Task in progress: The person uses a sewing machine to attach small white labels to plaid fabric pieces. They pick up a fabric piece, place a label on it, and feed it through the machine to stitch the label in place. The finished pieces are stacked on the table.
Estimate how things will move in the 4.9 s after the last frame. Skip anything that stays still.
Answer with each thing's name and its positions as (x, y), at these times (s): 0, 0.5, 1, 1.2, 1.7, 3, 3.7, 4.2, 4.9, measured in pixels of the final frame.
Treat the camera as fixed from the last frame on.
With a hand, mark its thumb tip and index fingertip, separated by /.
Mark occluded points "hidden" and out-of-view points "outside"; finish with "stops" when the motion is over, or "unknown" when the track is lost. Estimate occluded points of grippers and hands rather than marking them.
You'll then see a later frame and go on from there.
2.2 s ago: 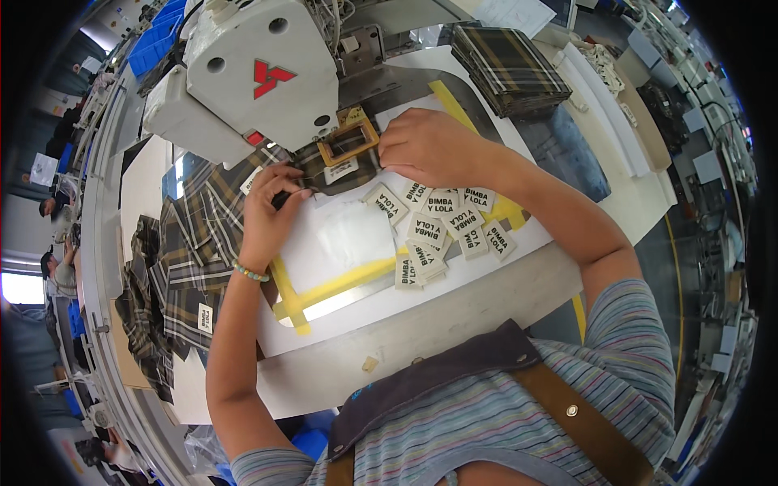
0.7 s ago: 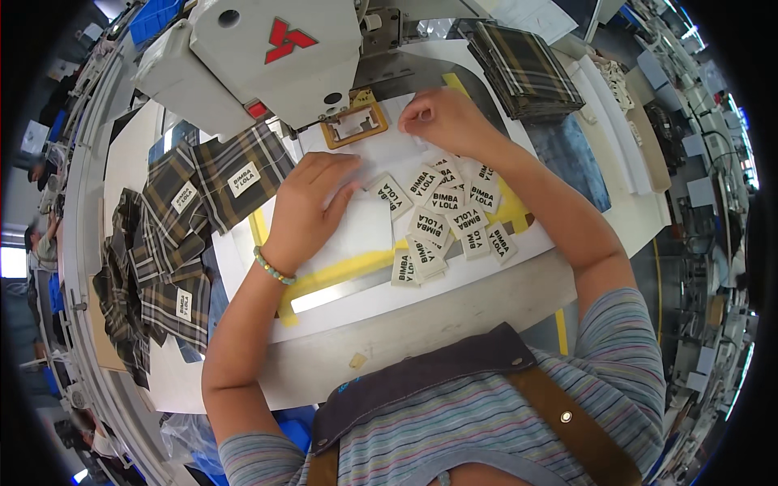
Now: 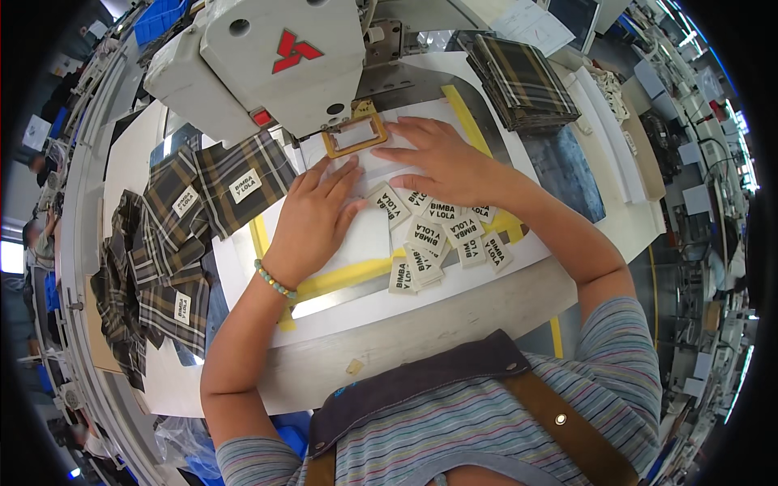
plaid fabric piece: (523, 77) (523, 77) (523, 77) (523, 77) (523, 77) (455, 97) (380, 125) (350, 141) (353, 144)
left hand: (360, 205)/(358, 169) (355, 204)/(352, 168) (373, 210)/(358, 156) (377, 211)/(357, 154) (367, 213)/(353, 170) (399, 173)/(412, 145) (345, 183)/(352, 170) (311, 215)/(317, 184) (311, 218)/(314, 198)
right hand: (396, 181)/(382, 150) (381, 188)/(373, 150) (381, 186)/(370, 149) (380, 185)/(371, 152) (482, 110)/(481, 93) (438, 149)/(438, 148) (434, 155)/(432, 150) (415, 164)/(408, 143) (422, 181)/(406, 150)

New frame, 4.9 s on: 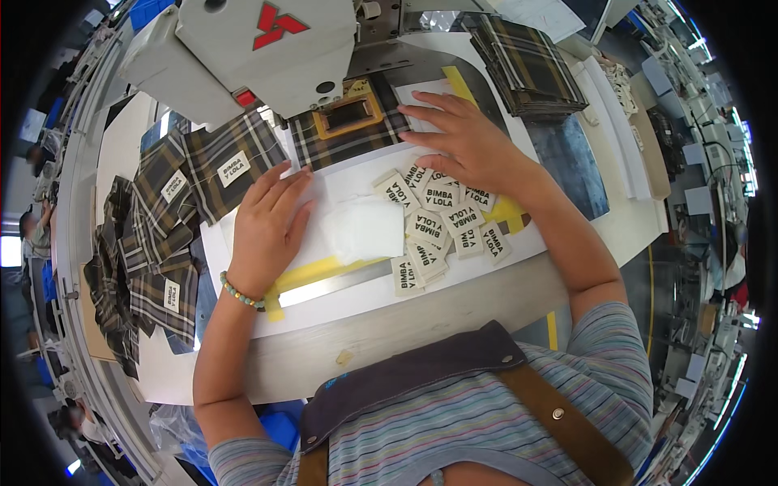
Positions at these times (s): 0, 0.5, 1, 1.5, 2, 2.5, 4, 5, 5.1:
small white printed label: (395, 192) (395, 192) (395, 192) (398, 194) (396, 185) (390, 180) (345, 119) stops
left hand: (302, 202)/(306, 181) (304, 208)/(310, 177) (300, 206)/(305, 178) (299, 200)/(306, 175) (382, 211)/(386, 181) (384, 191)/(380, 179) (342, 177)/(342, 136) stops
right hand: (421, 165)/(405, 132) (425, 163)/(414, 138) (442, 130)/(427, 112) (418, 173)/(420, 165) (426, 180)/(426, 175) (414, 168)/(406, 159) (361, 108)/(355, 102) (390, 125)/(372, 123) (387, 125)/(367, 121)

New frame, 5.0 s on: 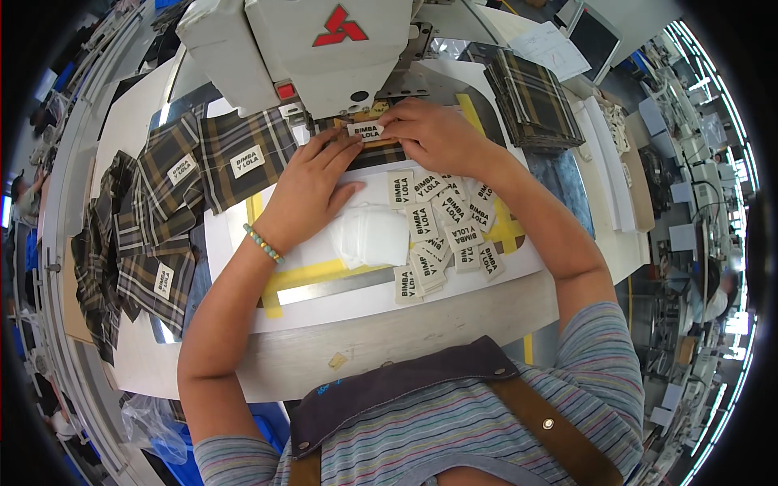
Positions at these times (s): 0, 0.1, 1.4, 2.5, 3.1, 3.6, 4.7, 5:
plaid fabric piece: (368, 143) (367, 143) (354, 150) (351, 149) (351, 142) (364, 126) (371, 132) (368, 132)
small white printed label: (366, 131) (364, 131) (357, 134) (357, 134) (352, 125) (362, 120) (377, 122) (377, 120)
left hand: (354, 185)/(359, 143) (355, 185)/(358, 143) (332, 176)/(333, 138) (323, 177)/(322, 145) (319, 172)/(320, 139) (281, 183)/(290, 153) (351, 164)/(361, 134) (349, 164)/(357, 134)
right hand: (404, 141)/(387, 137) (401, 141)/(383, 134) (382, 148)/(357, 141) (380, 148)/(356, 142) (375, 138)/(353, 131) (437, 106)/(420, 93) (466, 100)/(455, 91) (464, 98)/(453, 89)

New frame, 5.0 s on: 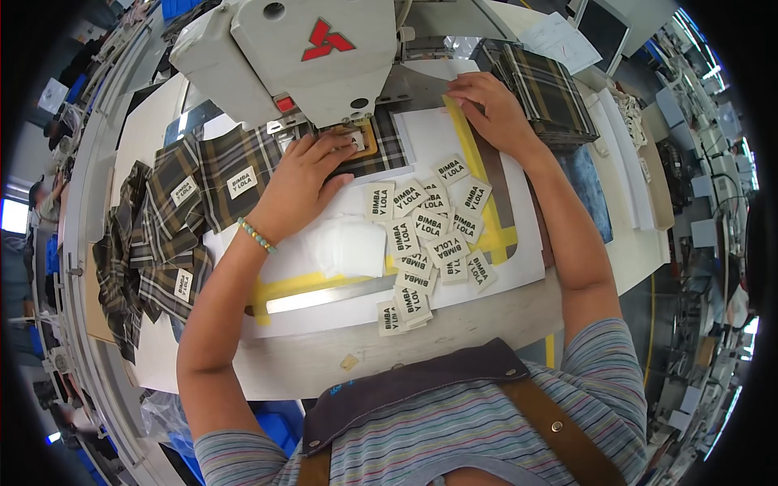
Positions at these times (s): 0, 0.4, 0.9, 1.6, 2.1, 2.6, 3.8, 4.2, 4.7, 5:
plaid fabric piece: (360, 146) (360, 144) (348, 139) (367, 146) (362, 150) (363, 156) (260, 181) stops
small white printed label: (354, 142) (350, 142) (347, 154) (347, 154) (360, 166) (364, 167) (263, 180) stops
small white printed label: (389, 318) (389, 318) (389, 318) (389, 318) (389, 318) (389, 318) (389, 318) (381, 337) (404, 281) hidden
small stack of white printed labels: (412, 305) (412, 305) (412, 305) (412, 305) (412, 305) (412, 305) (412, 305) (425, 293) (441, 279) hidden
left hand: (343, 179)/(350, 148) (345, 175)/(351, 145) (316, 177)/(318, 143) (330, 180)/(321, 153) (325, 175)/(320, 169) (307, 184)/(302, 164) (379, 336)/(400, 303) (381, 327)/(386, 316) (410, 271)/(417, 237) (408, 303)/(407, 198)
right hand: (462, 102)/(451, 92) (462, 106)/(453, 97) (452, 121)/(437, 109) (417, 163)/(418, 141) (426, 162)/(423, 158) (420, 172)/(419, 157) (618, 456)/(623, 469) (424, 332)/(412, 327) (466, 244)/(447, 215) (434, 309)/(439, 221)

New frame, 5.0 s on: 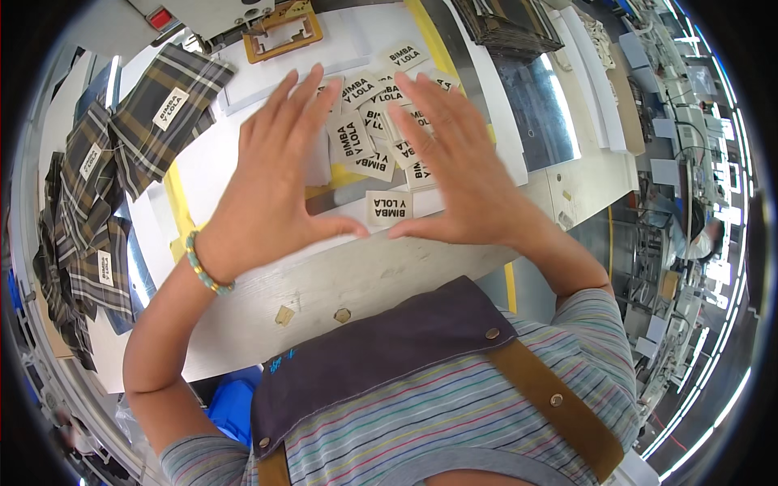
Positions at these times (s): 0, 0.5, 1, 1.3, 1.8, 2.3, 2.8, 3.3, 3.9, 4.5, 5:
plaid fabric piece: (168, 112) (168, 112) (168, 112) (168, 112) (168, 112) (168, 112) (168, 112) (168, 112) (168, 112) (139, 116) (149, 107)
pile of white printed labels: (387, 125) (405, 108) (392, 110) (372, 105) (360, 111) (395, 105) stops
thin white backing sheet: hidden hidden hidden hidden (307, 153) (306, 131) (294, 132) (292, 125) (322, 43) (298, 40) (296, 39)
left hand: (356, 219)/(338, 80) (379, 174)/(384, 69) (274, 123)/(269, 53) (259, 119)/(250, 59) (310, 192)/(317, 127) (294, 181)/(286, 125) (298, 179)/(283, 120) (287, 148)/(278, 112) (298, 149)/(298, 94) (201, 119)/(183, 69) (291, 140)/(292, 80)
right hand: (390, 223)/(383, 104) (385, 150)/(397, 41) (419, 206)/(386, 99) (399, 182)/(350, 90) (384, 186)/(342, 134) (320, 135)/(305, 107) (309, 122)/(313, 112) (310, 103)/(307, 98) (332, 30)/(330, 29) (325, 29)/(323, 23) (322, 27)/(320, 22)

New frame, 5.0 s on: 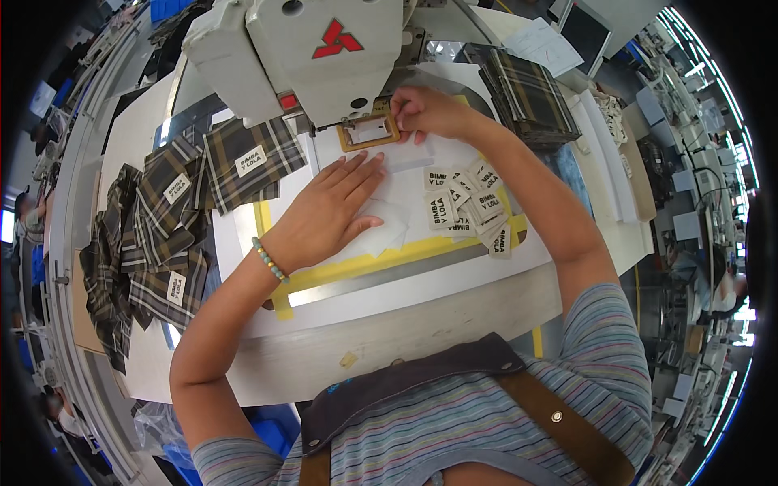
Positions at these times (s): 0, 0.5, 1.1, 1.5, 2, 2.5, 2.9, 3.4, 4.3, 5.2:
plaid fabric piece: (530, 95) (530, 95) (530, 95) (530, 95) (533, 83) (522, 93) (525, 93) (454, 125) (416, 124) (360, 141)
left hand: (372, 219)/(375, 170) (370, 215)/(362, 163) (381, 212)/(366, 156) (387, 206)/(367, 149) (379, 210)/(363, 154) (399, 241)/(406, 186) (377, 206)/(395, 183) (406, 161)/(415, 151) (373, 174)/(376, 169) (313, 212)/(324, 184)
right hand: (395, 124)/(392, 118) (399, 187)/(388, 151) (382, 192)/(382, 153) (381, 192)/(382, 153) (492, 118)/(491, 101) (537, 118)/(536, 120) (532, 83)/(530, 77) (445, 173)/(441, 168) (456, 161)/(455, 160) (427, 181)/(412, 154)

